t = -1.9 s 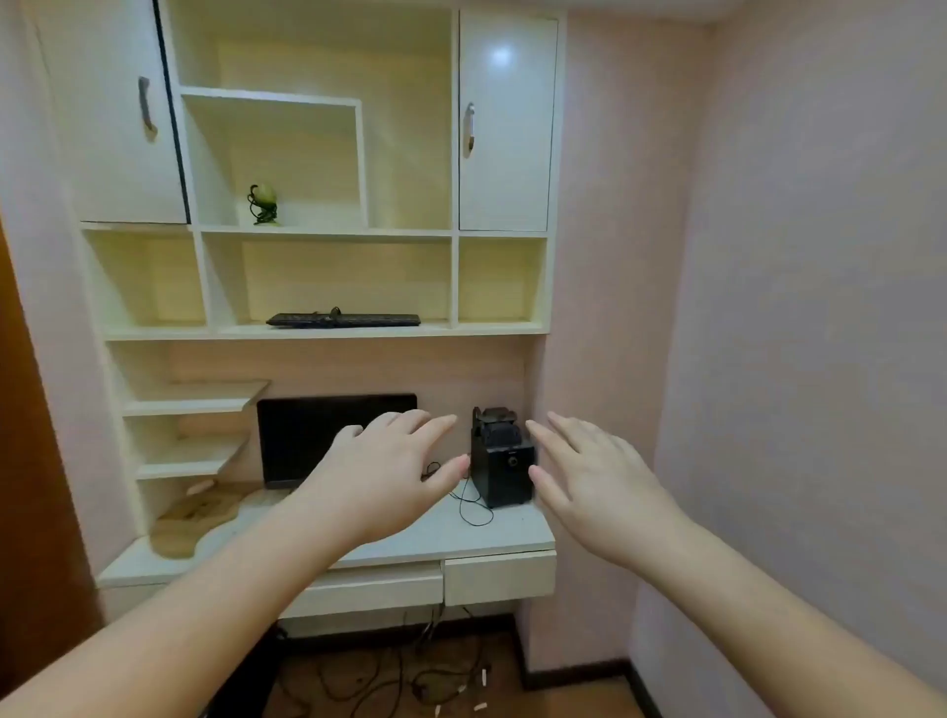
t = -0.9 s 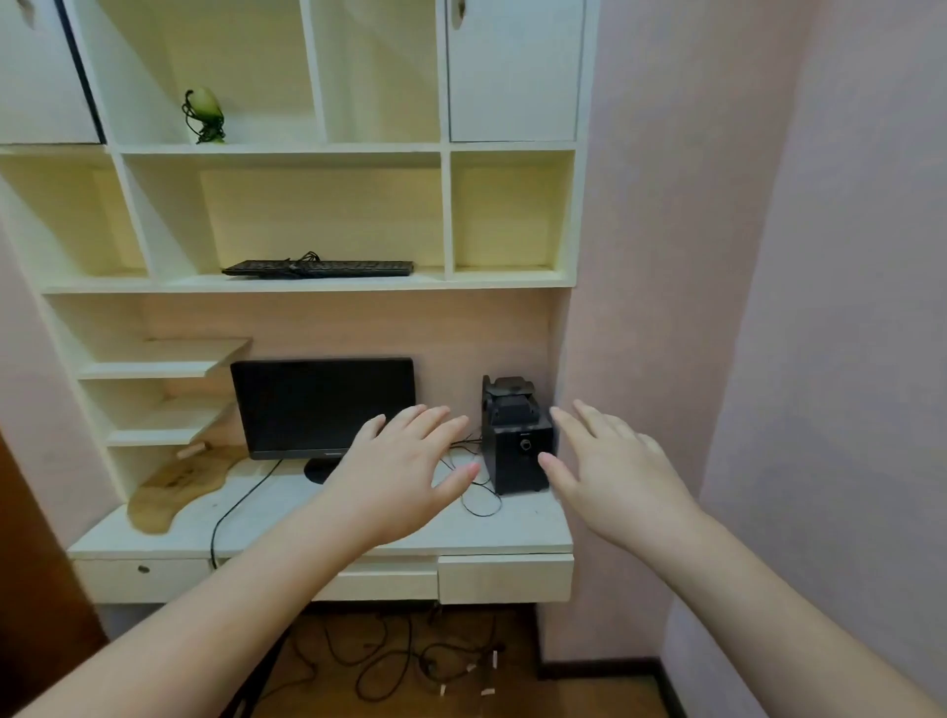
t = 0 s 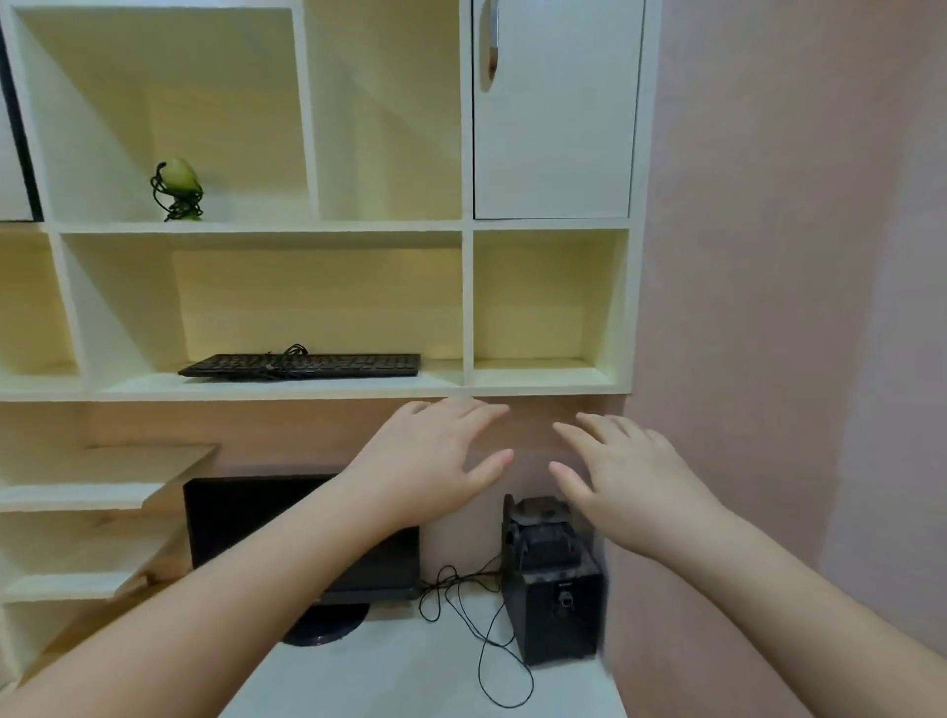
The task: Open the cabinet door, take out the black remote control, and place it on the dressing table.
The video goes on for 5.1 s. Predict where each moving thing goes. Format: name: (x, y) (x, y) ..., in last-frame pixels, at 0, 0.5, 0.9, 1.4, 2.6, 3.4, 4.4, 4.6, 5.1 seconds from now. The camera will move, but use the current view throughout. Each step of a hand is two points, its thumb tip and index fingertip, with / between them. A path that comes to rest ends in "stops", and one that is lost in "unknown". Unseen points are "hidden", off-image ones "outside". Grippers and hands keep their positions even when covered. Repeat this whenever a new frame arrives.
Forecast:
cream cabinet door with metal handle: (556, 89) (556, 89) (556, 89) (556, 89) (540, 50) (546, 38) (660, 3) (686, 14) (694, 13)
left hand: (514, 445)/(515, 392) (553, 285)/(545, 254) (487, 207)/(489, 174) (444, 172)/(451, 121) (486, 174)/(471, 144) (521, 170)/(516, 165) (680, 167)/(696, 120) (706, 184)/(725, 135) (628, 235)/(639, 209)
right hand: (550, 456)/(552, 409) (596, 288)/(590, 263) (539, 196)/(539, 172) (493, 120)/(501, 85) (492, 51)/(484, 49) (493, 66)/outside (704, 39)/outside (731, 72)/outside (723, 68)/outside

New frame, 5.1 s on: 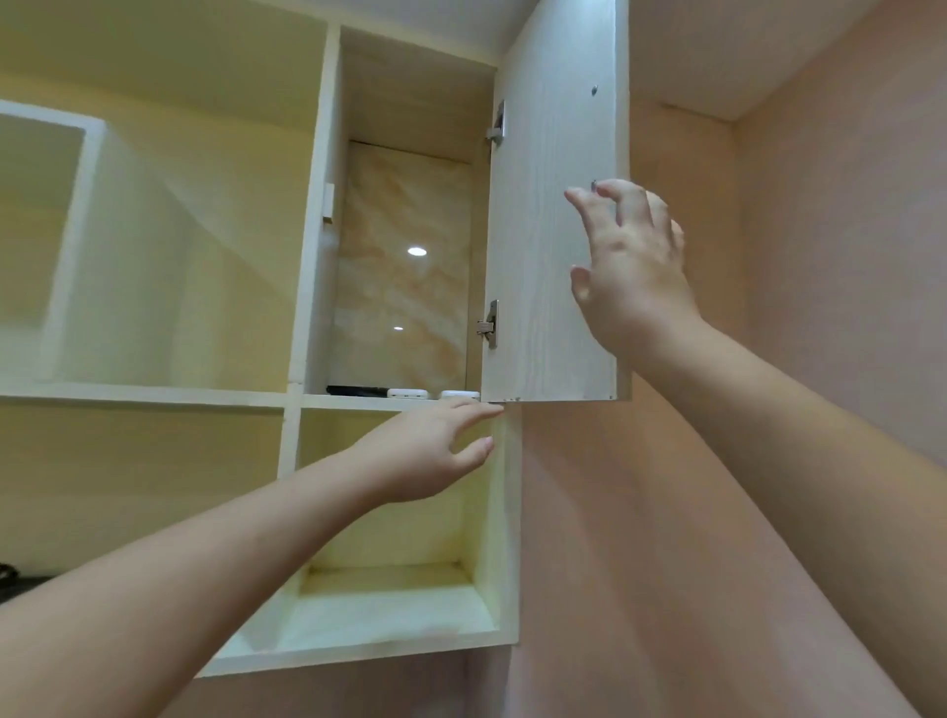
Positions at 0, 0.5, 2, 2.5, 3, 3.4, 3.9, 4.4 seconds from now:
cream cabinet door with metal handle: (550, 200) (510, 283) stops
black remote control: (357, 391) (357, 391) (357, 391) (369, 381) (381, 371) (381, 354) (358, 338) (320, 356)
left hand: (495, 434)/(509, 399) (364, 414)/(377, 386) (367, 383)/(343, 396) unknown
right hand: (588, 258)/(576, 182) (472, 312)/(446, 279) (428, 358)/(410, 353) (430, 362)/(418, 360) (418, 364)/(412, 378) (419, 350)/(411, 350) (422, 330)/(412, 325) (426, 346)/(416, 342)

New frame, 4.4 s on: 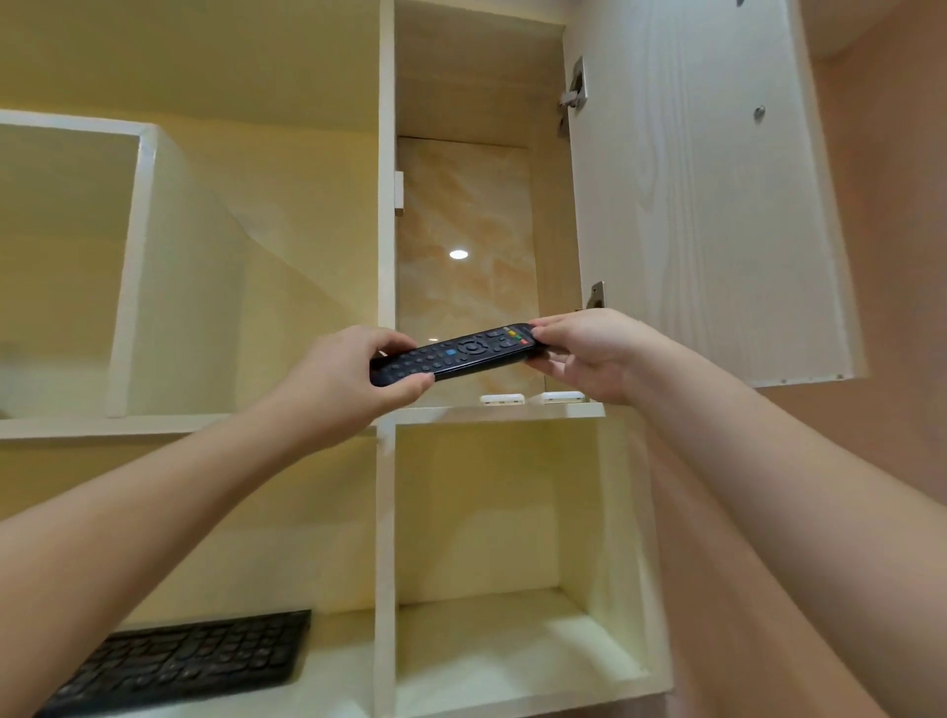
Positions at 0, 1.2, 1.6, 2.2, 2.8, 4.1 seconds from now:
black remote control: (456, 354) outside outside hidden hidden hidden
left hand: (432, 375)/(423, 346) outside/(694, 696) outside unknown
right hand: (533, 340)/(521, 337) outside/(924, 710) unknown

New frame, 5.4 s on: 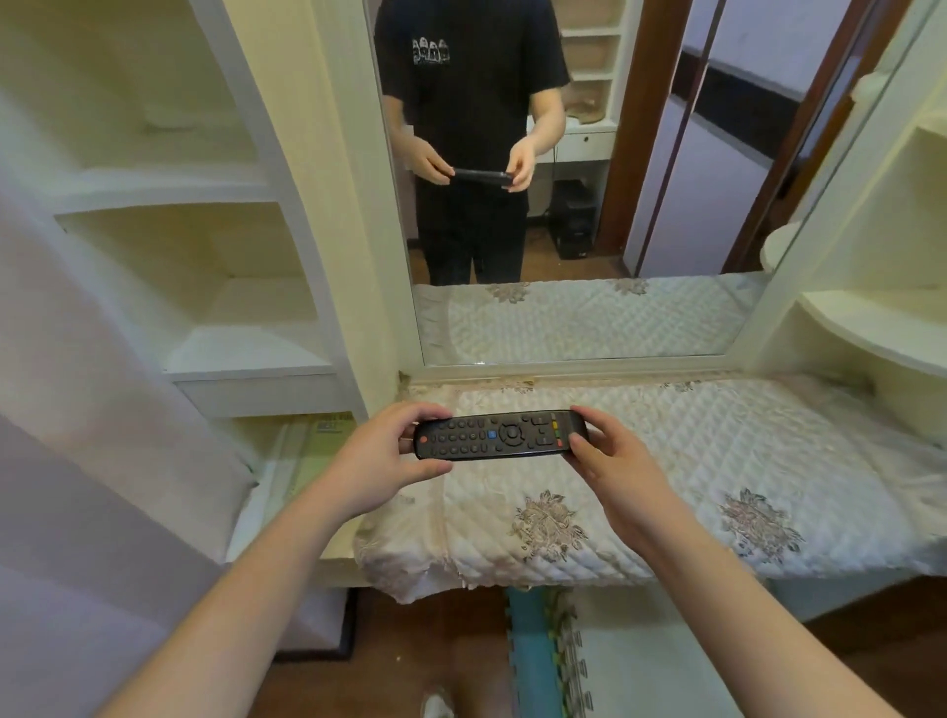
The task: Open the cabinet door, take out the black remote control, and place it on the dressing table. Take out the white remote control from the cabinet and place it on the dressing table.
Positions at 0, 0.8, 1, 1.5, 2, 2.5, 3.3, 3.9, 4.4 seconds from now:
black remote control: (500, 435) (492, 405) (495, 398) (504, 404) (503, 411) (503, 411) (503, 411) (503, 411) hidden
left hand: (450, 466)/(453, 417) (455, 421)/(446, 393) (460, 420)/(452, 394) (478, 420)/(469, 399) (463, 417)/(458, 397) (464, 425)/(458, 402) (461, 455)/(440, 432) (330, 549)/(295, 513) outside
right hand: (573, 439)/(570, 411) (541, 410)/(544, 395) (541, 398)/(543, 387) (552, 397)/(538, 401) (556, 414)/(550, 405) (554, 415)/(551, 404) (510, 432)/(519, 422) (390, 503)/(414, 497) outside

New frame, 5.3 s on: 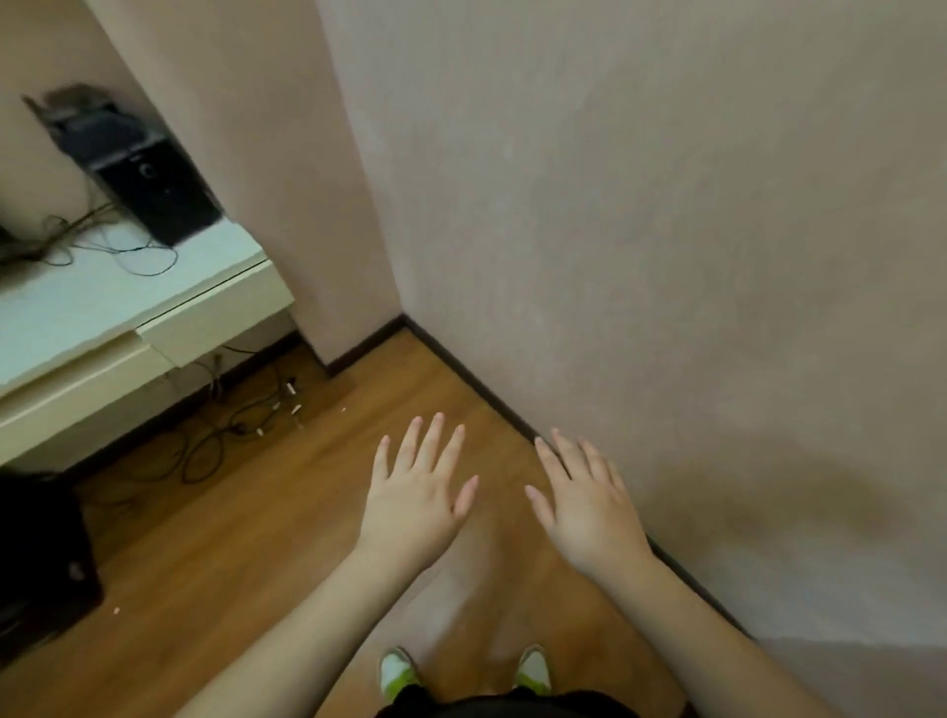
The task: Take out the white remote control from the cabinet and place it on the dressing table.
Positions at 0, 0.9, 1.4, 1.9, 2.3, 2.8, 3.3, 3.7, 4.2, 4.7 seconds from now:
left hand: (480, 474)/(461, 417) (36, 434)/(22, 395) (71, 247)/(61, 226) outside outside outside outside outside outside outside
right hand: (529, 484)/(541, 448) (125, 403)/(127, 362) (135, 245)/(139, 219) (26, 125)/(40, 114) outside outside outside outside outside outside

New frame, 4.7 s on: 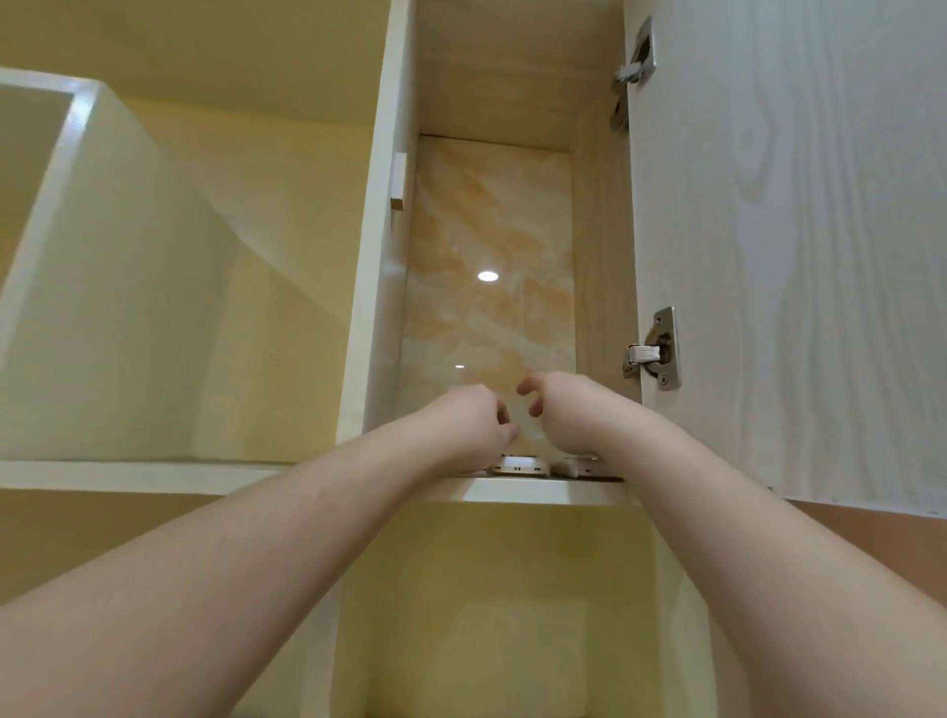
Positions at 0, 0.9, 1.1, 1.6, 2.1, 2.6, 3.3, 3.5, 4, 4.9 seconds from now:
white remote control with red face: (518, 465) (528, 460) (527, 462) (507, 415) (517, 393) (436, 474) outside hidden hidden hidden
left hand: (505, 419)/(509, 426) (517, 461)/(503, 456) (514, 458)/(501, 441) (511, 456)/(504, 386) (520, 430)/(518, 346) (427, 523)/(436, 400) outside unknown
right hand: (560, 413)/(518, 381) (554, 452)/(539, 444) (545, 451)/(535, 449) (528, 425)/(527, 415) (554, 391)/(537, 392) (533, 433)/(504, 436) outside unknown

